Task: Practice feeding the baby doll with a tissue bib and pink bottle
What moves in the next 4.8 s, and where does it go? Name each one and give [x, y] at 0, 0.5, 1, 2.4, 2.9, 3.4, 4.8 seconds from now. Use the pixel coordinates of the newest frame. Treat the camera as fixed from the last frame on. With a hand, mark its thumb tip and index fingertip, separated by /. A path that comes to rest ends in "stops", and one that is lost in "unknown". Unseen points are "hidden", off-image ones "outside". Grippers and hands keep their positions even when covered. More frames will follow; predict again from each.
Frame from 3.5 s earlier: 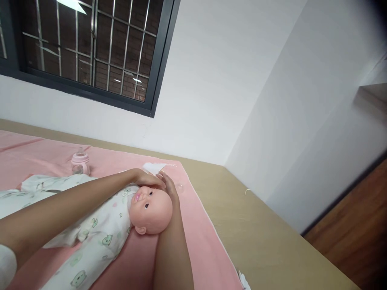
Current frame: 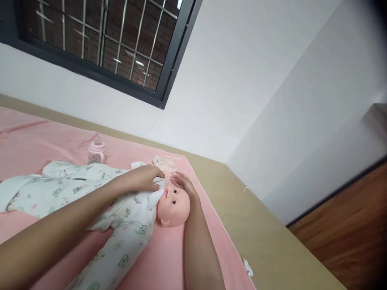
white tissue: [157, 191] [160, 187] [160, 184] hidden hidden [160, 196] [159, 188]
left hand: [156, 186]/[154, 185] [158, 182]/[163, 185] [161, 179]/[166, 182] unknown

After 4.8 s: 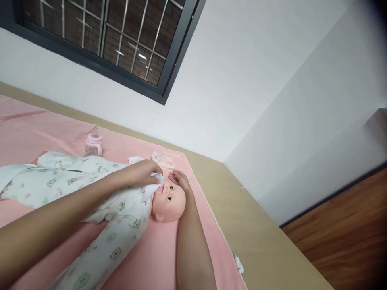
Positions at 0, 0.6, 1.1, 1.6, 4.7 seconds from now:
white tissue: [155, 183] [155, 182] [155, 188] [155, 171] [167, 158]
left hand: [157, 181]/[155, 183] [160, 176]/[162, 181] [164, 185]/[166, 188] [157, 164]/[156, 167] unknown
right hand: [173, 172]/[174, 171] [173, 172]/[174, 171] [173, 172]/[174, 170] [175, 161]/[173, 158] [175, 162]/[176, 154]

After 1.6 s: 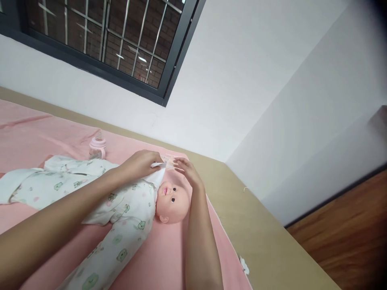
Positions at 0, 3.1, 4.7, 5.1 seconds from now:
white tissue: [157, 172] [169, 160] stops
pink baby bottle: [97, 147] [97, 147] [100, 146] [115, 133]
clear bottle cap: hidden [183, 178] [188, 179] [194, 167]
right hand: [177, 163]/[175, 160] [177, 164]/[178, 155] [187, 179]/[193, 173] [190, 166]/[198, 164]

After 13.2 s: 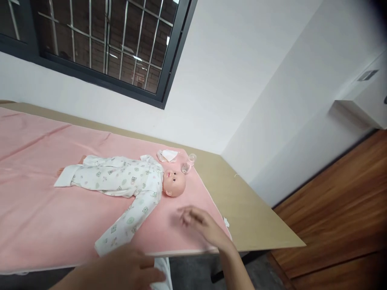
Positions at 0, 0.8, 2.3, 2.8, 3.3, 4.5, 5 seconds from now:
pink baby bottle: [188, 165] [188, 165] [188, 165] [188, 165] [188, 165] [189, 164] [175, 151]
clear bottle cap: [192, 158] [192, 158] [192, 158] [192, 158] [192, 158] [194, 156] [182, 142]
baby doll in white pajamas: [130, 177] [130, 177] [134, 177] [133, 180] [135, 183] stops
left hand: [159, 289]/[171, 285] [106, 187]/[108, 159] [107, 183]/[124, 157] [104, 186]/[123, 158] [98, 192]/[119, 162] [151, 167]/[161, 154] [171, 154]/[165, 141]
right hand: [186, 213]/[179, 215] [172, 210]/[174, 203] [163, 198]/[164, 190] unknown

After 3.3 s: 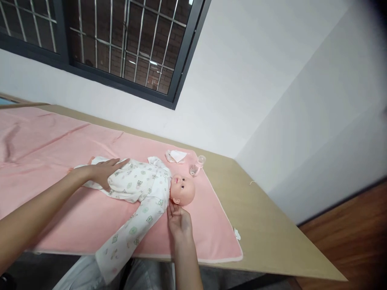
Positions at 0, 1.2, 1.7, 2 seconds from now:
pink baby bottle: [196, 168] [198, 166] [183, 152] [172, 152]
clear bottle cap: [201, 160] [204, 158] [190, 142] [176, 143]
left hand: [106, 188]/[127, 159] [157, 167]/[168, 154] [178, 155]/[173, 141] [172, 158]/[175, 146]
right hand: [175, 213]/[177, 204] [195, 167]/[203, 165] [179, 156]/[184, 148] [164, 164]/[171, 146]

